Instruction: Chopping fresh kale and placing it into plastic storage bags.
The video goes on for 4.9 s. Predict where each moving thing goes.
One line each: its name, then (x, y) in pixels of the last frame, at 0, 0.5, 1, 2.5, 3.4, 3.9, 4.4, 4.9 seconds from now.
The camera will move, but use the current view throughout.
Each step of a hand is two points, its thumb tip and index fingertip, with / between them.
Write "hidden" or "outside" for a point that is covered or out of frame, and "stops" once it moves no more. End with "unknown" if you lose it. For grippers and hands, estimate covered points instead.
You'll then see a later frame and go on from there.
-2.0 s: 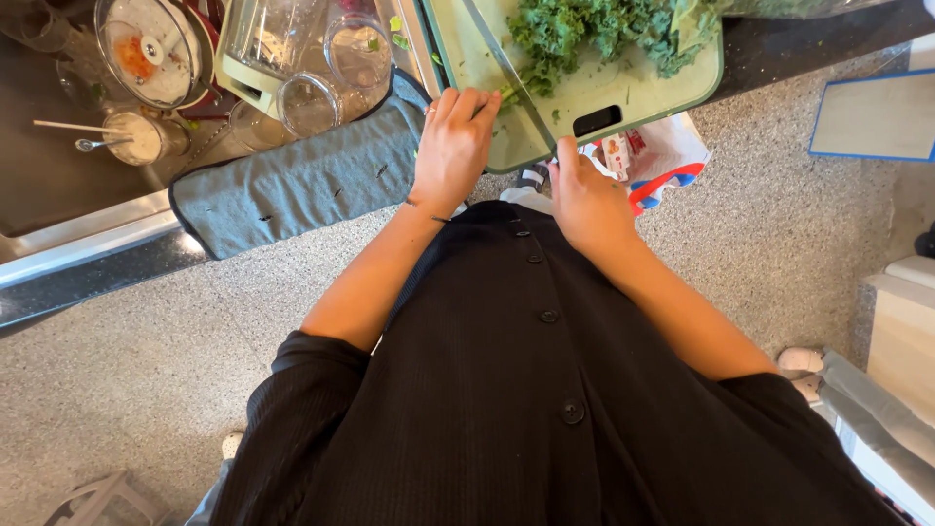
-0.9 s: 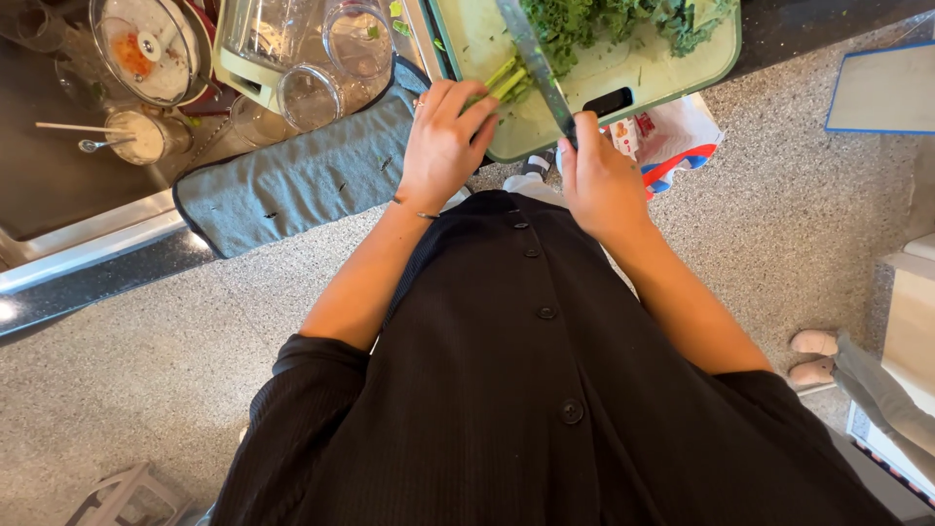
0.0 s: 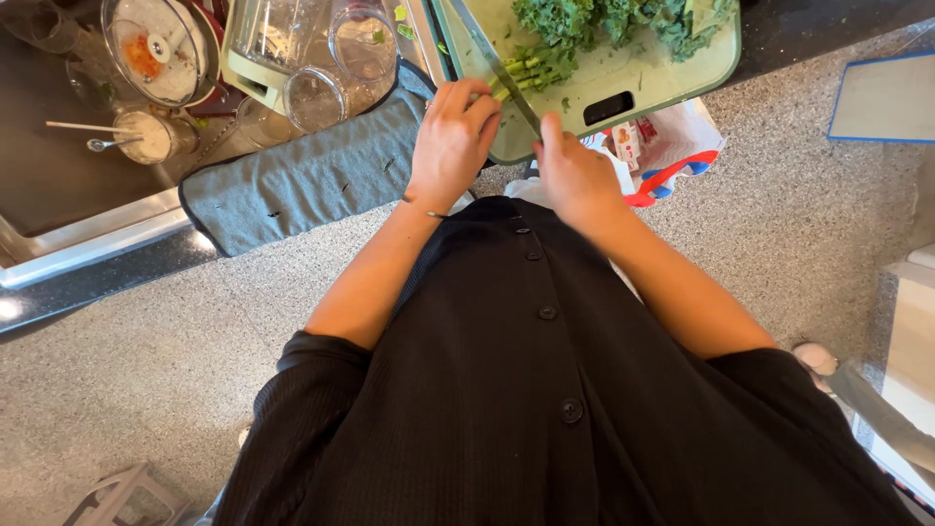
black-handled kitchen knife: (510, 85) (600, 54) (604, 113) (649, 142) stops
bunch of kale stem pieces: (519, 76) (514, 74) (514, 74) (523, 81) (593, 39) (607, 54) (636, 115) (725, 165)
left hand: (495, 118)/(494, 107) (477, 119)/(484, 78) (428, 71)/(421, 46) (504, 99)/(492, 76) (467, 51)/(456, 27) (517, 74)/(485, 75) (527, 58)/(504, 79) (797, 168)/(776, 173)
right hand: (539, 146)/(555, 131) (624, 117)/(632, 108) (693, 136)/(699, 117) (548, 111)/(548, 78) (606, 54)/(605, 22) (646, 64)/(647, 33) (686, 102)/(684, 108) (811, 182)/(805, 176)

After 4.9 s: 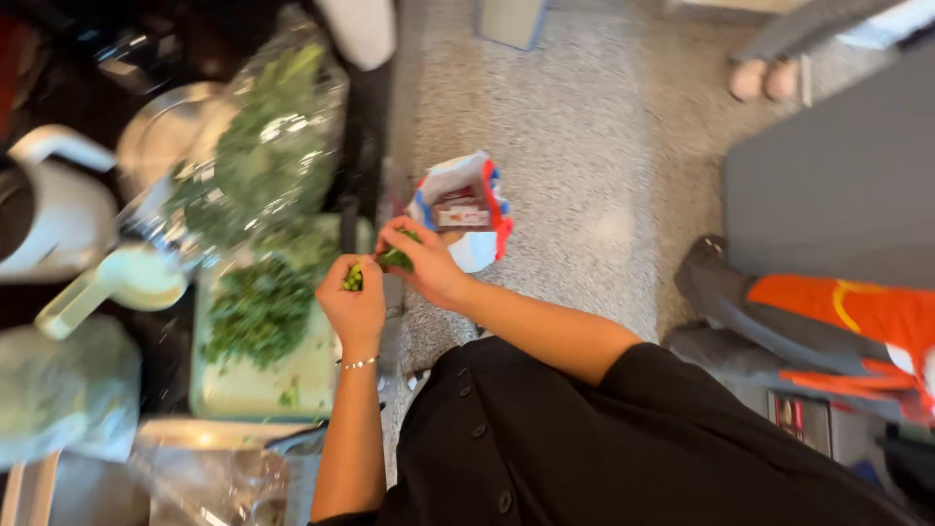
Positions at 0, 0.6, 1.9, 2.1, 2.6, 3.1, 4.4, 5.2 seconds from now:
pile of chopped kale leaves: (260, 310) (260, 310) (260, 310) (260, 310) (260, 310) (243, 298) (249, 340) (246, 373)
bunch of kale stem pieces: (383, 260) (537, 201) (495, 203) (453, 215) (320, 226) hidden (316, 244) (331, 227)
large curly kale leaf: (304, 245) (304, 245) (304, 245) (304, 245) (304, 245) (278, 236) (309, 242) (318, 226)
left hand: (365, 259)/(368, 270) (544, 187)/(533, 186) (479, 219)/(467, 189) (422, 248)/(415, 227) (297, 328)/(198, 335) (277, 338)/(233, 320) (213, 317)/(208, 312) (321, 319)/(324, 310)
right hand: (391, 234)/(386, 235) (538, 180)/(517, 175) (491, 174)/(488, 191) (447, 182)/(445, 199) (288, 236)/(297, 233) (277, 308)/(243, 281) (294, 271)/(279, 248) (307, 251)/(296, 232)

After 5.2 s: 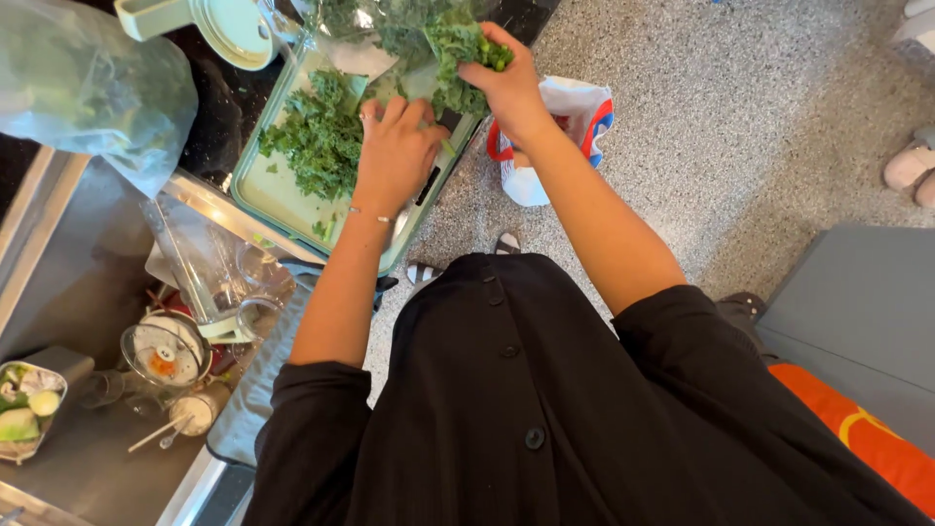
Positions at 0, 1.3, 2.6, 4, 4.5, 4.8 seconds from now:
bunch of kale stem pieces: (495, 56) (442, 72) (364, 40) (122, 138) (134, 148) hidden
large curly kale leaf: (457, 64) (410, 84) (331, 68) (120, 167) (136, 163) (144, 168)
translucent plastic storage bag: (99, 95) (99, 95) (169, 105) (132, 252) (152, 263) (125, 219)
left hand: (436, 147)/(443, 140) (293, 123)/(282, 118) (37, 121)/(46, 133) (167, 208)/(28, 208) (162, 201)/(24, 207) (190, 198)/(60, 173)
right hand: (459, 68)/(460, 41) (414, 95)/(404, 57) (349, 83)/(317, 48) (136, 166)/(100, 154) (180, 164)/(114, 134) (95, 139)/(118, 131)

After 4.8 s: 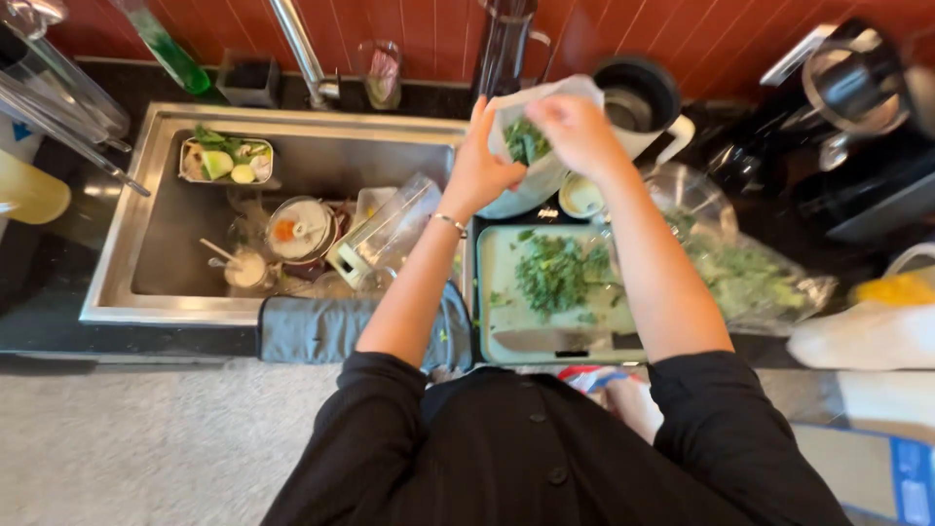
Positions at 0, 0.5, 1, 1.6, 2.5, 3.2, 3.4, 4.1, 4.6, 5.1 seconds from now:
pile of chopped kale leaves: (552, 273) (551, 243) (554, 245) (543, 246) (639, 122) (510, 126) (518, 132) stops
translucent plastic storage bag: (538, 149) (513, 158) (523, 159) (518, 162) (521, 132) (521, 154) (524, 144) (520, 184) (510, 184) (500, 185)
left hand: (519, 169)/(496, 101) (522, 170)/(506, 144) (526, 185)/(509, 113) (522, 185)/(513, 120) (522, 190)/(510, 87) (514, 170)/(478, 83) (513, 170)/(485, 79) (508, 173)/(495, 180) (516, 188)/(501, 194) (525, 188)/(513, 192)
right hand: (533, 113)/(533, 120) (518, 267)/(534, 212) (536, 252)/(541, 228) (523, 245)/(538, 238) (682, 58)/(656, 77) (489, 126)/(504, 112) (494, 123)/(521, 84) (493, 250)/(490, 229) (510, 260)/(503, 257) (572, 270)/(583, 252)

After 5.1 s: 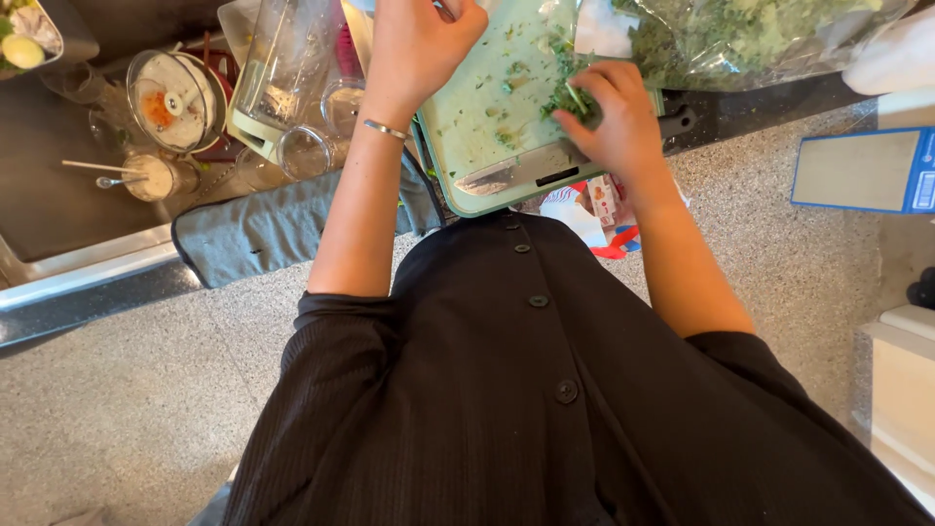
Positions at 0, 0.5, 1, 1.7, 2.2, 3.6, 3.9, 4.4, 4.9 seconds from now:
translucent plastic storage bag: (431, 7) outside outside outside outside outside stops
clear cellophane bag of kale: (745, 37) (745, 37) (745, 37) (745, 37) (745, 37) (791, 66) (821, 45) (791, 43) (770, 49)
left hand: (470, 7)/(452, 18) (475, 5)/outside outside outside outside (691, 88)/(721, 8) (738, 41)/outside (756, 84)/outside (719, 68)/(739, 2)
right hand: (559, 116)/(572, 86) (535, 103)/(551, 83) outside outside (424, 58)/(438, 37) (848, 84)/(869, 62) (759, 130)/(805, 90) (744, 119)/(809, 80) (749, 117)/(825, 76)

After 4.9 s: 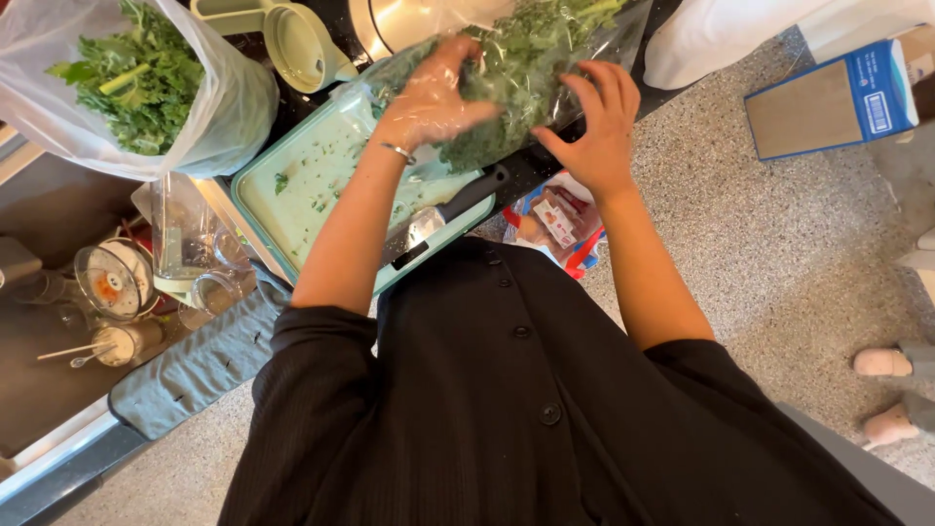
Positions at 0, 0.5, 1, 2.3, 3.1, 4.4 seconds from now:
clear cellophane bag of kale: (511, 76) (515, 77) (514, 85) (496, 106) stops
bunch of long-stemmed kale: (475, 110) (466, 112) (457, 124) (319, 201) (383, 190) (368, 194)
left hand: (491, 102)/(479, 47) (443, 113)/(442, 79) (456, 147)/(420, 97) (373, 202)/(304, 156) (405, 248)/(348, 170) (261, 144)/(292, 147)
right hand: (536, 131)/(566, 78) (534, 124)/(568, 90) (534, 124)/(564, 96) (436, 178)/(431, 138) (454, 101)/(399, 98) (495, 94)/(449, 136)

